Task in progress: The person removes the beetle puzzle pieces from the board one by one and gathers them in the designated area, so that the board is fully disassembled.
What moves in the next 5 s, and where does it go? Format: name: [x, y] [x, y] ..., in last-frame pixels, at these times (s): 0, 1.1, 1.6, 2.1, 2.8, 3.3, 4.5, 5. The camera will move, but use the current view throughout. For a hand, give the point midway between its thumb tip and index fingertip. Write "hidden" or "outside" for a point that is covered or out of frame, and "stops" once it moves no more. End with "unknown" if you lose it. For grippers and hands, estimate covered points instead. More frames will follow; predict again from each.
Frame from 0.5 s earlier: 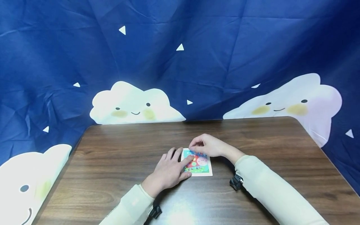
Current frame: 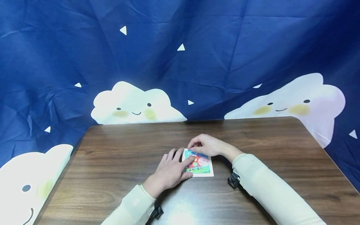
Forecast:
blue corner puzzle piece: [188, 153] [188, 153] [188, 153] [188, 153] [189, 153] [189, 153] [190, 151] [194, 148]

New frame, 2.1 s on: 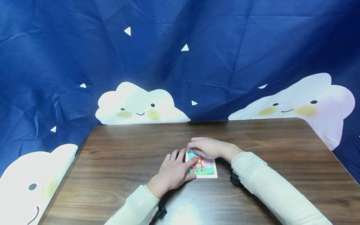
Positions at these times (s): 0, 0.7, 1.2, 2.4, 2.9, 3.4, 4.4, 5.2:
blue corner puzzle piece: [192, 154] [192, 154] [192, 154] [194, 152] [197, 149] [205, 146] [220, 139] [223, 138]
right hand: [195, 152] [195, 151] [195, 151] [197, 149] [202, 146] [208, 142] [222, 136] [224, 134]

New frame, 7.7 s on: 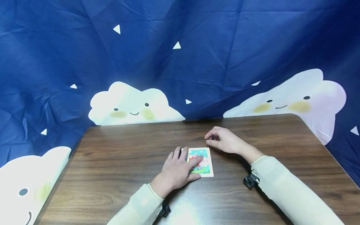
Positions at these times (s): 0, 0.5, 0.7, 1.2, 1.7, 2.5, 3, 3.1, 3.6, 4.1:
right hand: [210, 140] [203, 145] [201, 148] [198, 151] [196, 151] [196, 151] [196, 152] [196, 152] [197, 150] [199, 151]

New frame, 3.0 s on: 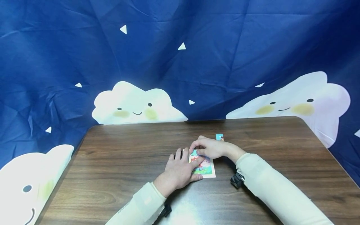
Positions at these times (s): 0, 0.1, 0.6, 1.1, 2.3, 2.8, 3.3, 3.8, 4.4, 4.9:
blue edge puzzle piece with two tabs: [196, 153] [196, 153] [196, 152] [198, 152] [207, 142] [219, 139] [226, 137] [229, 136] stops
right hand: [198, 152] [198, 152] [200, 151] [201, 152] [212, 140] [223, 137] [230, 135] [233, 134] stops

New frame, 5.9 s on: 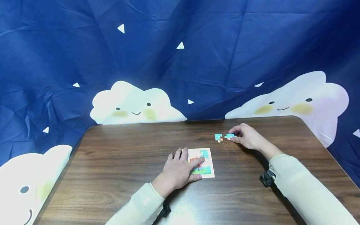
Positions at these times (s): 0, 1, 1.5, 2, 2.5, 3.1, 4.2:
right hand: [234, 136] [211, 149] [208, 155] [207, 155] [206, 154] [207, 156] [206, 152]

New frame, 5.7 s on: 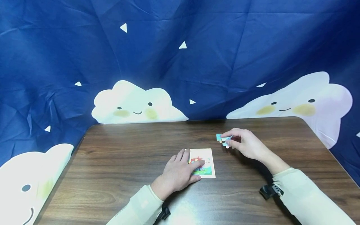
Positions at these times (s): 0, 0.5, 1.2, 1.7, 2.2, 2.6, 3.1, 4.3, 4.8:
blue and pink corner puzzle piece: [227, 142] [234, 140] [243, 137] [246, 138] [244, 137] [243, 137] [243, 136] [243, 137] hidden
right hand: [228, 140] [237, 136] [245, 134] [249, 135] [247, 134] [247, 134] [246, 136] [246, 134] [235, 136]

